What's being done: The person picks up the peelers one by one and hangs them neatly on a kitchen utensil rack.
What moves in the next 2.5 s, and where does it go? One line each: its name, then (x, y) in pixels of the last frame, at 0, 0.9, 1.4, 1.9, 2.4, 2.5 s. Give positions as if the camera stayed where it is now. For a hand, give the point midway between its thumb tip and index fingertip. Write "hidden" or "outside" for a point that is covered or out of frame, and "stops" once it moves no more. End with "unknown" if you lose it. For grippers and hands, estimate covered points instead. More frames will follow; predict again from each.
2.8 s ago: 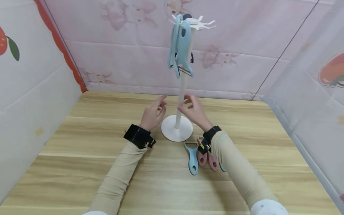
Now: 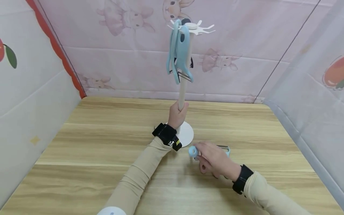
light blue peeler: (195, 153) (203, 112) (203, 87) (199, 63) (194, 54) hidden
right hand: (192, 150) (202, 108) (202, 85) (199, 62) (194, 54) unknown

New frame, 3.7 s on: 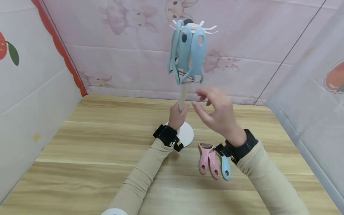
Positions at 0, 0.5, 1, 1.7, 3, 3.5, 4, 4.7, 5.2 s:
pink peeler: (204, 159) (204, 159) (204, 159) (203, 162) (199, 156) (200, 148) (206, 137) (213, 109) (217, 83)
right hand: (193, 96) (194, 122) (197, 147) (202, 156) (199, 151) (197, 147) (204, 135) (211, 108) (215, 82)

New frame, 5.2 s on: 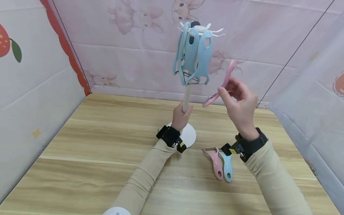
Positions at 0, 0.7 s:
pink peeler: (224, 85) (226, 62)
right hand: (220, 84) (222, 62)

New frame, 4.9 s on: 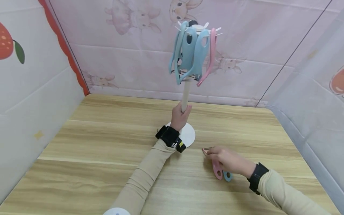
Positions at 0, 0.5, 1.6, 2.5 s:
pink peeler: (216, 164) (215, 164) (210, 147) (220, 108)
right hand: (209, 160) (209, 161) (203, 145) (216, 104)

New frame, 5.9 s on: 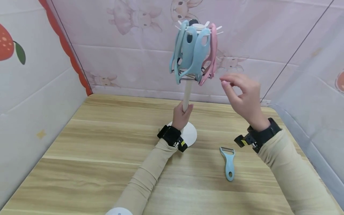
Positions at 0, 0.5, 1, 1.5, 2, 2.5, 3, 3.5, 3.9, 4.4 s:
light blue peeler: (230, 163) (230, 163) (230, 163) (230, 166) (229, 165) (223, 163) (222, 150) (223, 133) (225, 118) (226, 97)
right hand: (220, 80) (211, 113) (212, 140) (222, 157) (222, 162) (220, 159) (218, 149) (218, 131) (221, 116) (221, 95)

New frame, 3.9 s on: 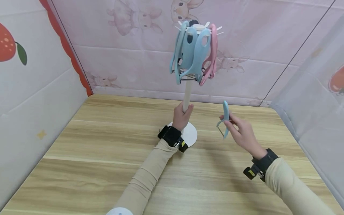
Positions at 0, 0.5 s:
light blue peeler: (225, 119) (226, 97)
right hand: (221, 116) (221, 96)

